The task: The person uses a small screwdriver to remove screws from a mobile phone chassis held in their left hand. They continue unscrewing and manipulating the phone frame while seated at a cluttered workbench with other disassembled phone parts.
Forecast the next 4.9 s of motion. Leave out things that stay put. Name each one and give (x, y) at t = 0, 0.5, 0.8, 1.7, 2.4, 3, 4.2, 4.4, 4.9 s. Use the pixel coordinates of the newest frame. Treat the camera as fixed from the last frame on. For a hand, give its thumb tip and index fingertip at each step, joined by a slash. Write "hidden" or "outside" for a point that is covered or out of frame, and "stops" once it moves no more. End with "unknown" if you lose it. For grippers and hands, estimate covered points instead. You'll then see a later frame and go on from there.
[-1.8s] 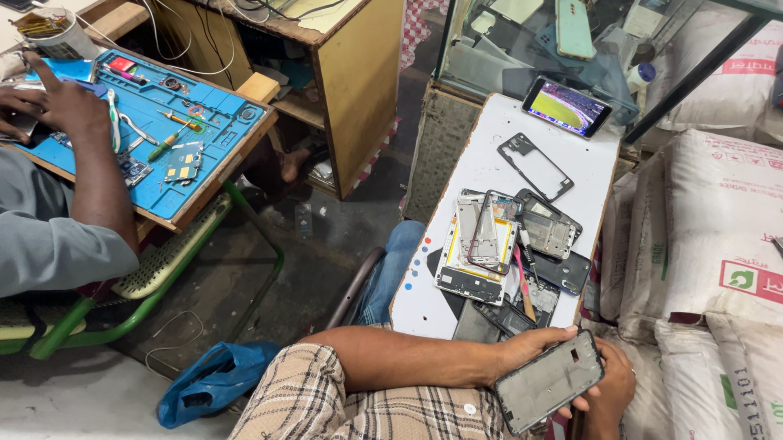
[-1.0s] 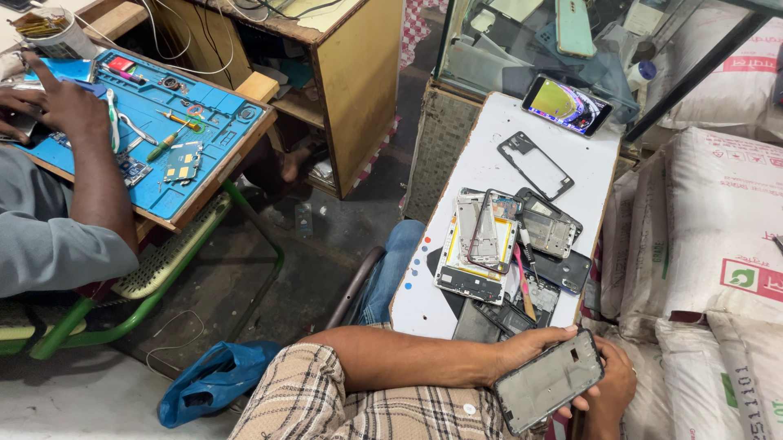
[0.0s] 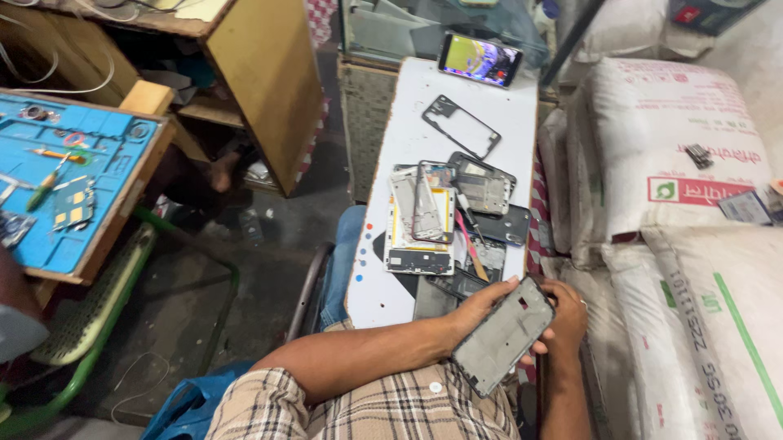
grey phone chassis with black rim: (503, 336) (498, 336) (499, 335) (500, 334) (501, 335) (491, 317) (479, 307) stops
small dark screwdriver: hidden hidden hidden hidden hidden (544, 281) (510, 276) (511, 275) (503, 280)
left hand: (512, 279)/(546, 314) (509, 278)/(546, 315) (509, 279)/(544, 317) (509, 278)/(546, 309) (512, 279)/(549, 312) (486, 261)/(529, 272) (444, 250)/(487, 260) (444, 253)/(486, 260) (457, 258)/(496, 256)
right hand: (541, 299)/(542, 289) (535, 298)/(538, 289) (535, 297)/(538, 289) (538, 297)/(537, 285) (538, 296)/(542, 288) (546, 284)/(548, 281) (497, 260)/(503, 254) (497, 261)/(503, 255) (488, 265)/(496, 261)

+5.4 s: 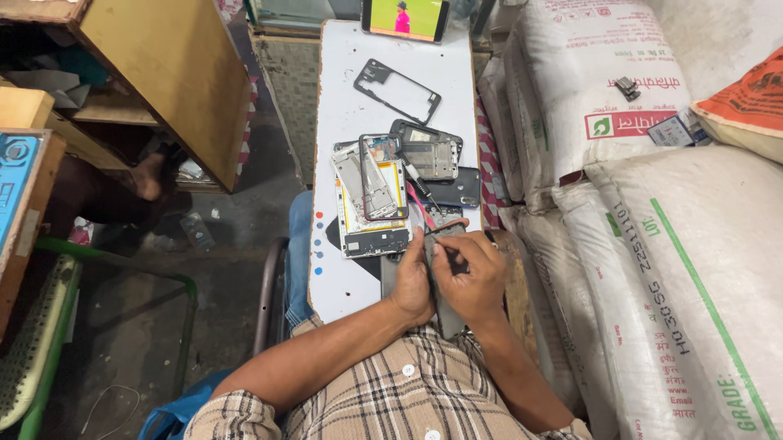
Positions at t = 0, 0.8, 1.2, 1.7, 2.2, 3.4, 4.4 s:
small dark screwdriver: (454, 258) (464, 264) (416, 330) (419, 320) (429, 313) (462, 279) (454, 275)
left hand: (416, 228)/(461, 225) (438, 226)/(472, 249) (432, 223)/(472, 232) (437, 229)/(476, 240) (439, 231)/(475, 241) (442, 234)/(474, 244) (436, 232)/(472, 238)
right hand: (438, 247)/(441, 239) (445, 253)/(449, 243) (399, 322)/(398, 315) (399, 315)/(405, 305) (406, 310)/(409, 299) (449, 276)/(449, 266) (440, 280)/(441, 261)

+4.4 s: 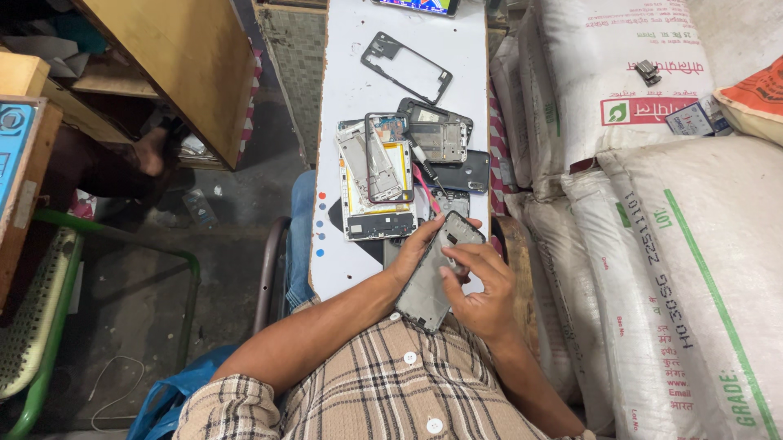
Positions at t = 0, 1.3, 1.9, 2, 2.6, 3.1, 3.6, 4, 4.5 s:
small dark screwdriver: (459, 263) (468, 256) (435, 294) (426, 301) (421, 300) (419, 308) stops
right hand: (444, 268)/(446, 248) (454, 256)/(459, 236) (418, 287)/(419, 277) (410, 296)/(409, 287) (406, 297)/(404, 287) (403, 306)/(403, 299) (407, 311)/(404, 303) (403, 306)/(403, 297) (405, 303)/(406, 294)

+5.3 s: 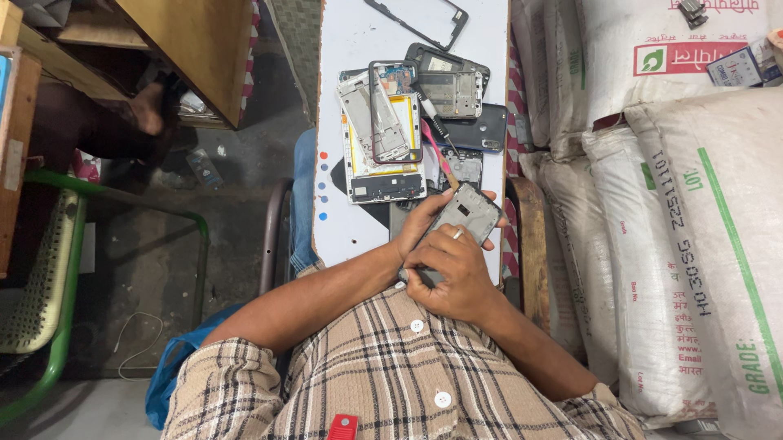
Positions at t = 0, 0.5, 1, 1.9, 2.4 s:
small dark screwdriver: (425, 274) (425, 273) (426, 273) (486, 199) (460, 224)
left hand: (450, 189)/(494, 196) (450, 190)/(493, 197) (449, 192)/(493, 198) (448, 194)/(471, 206) (452, 182)/(479, 199)

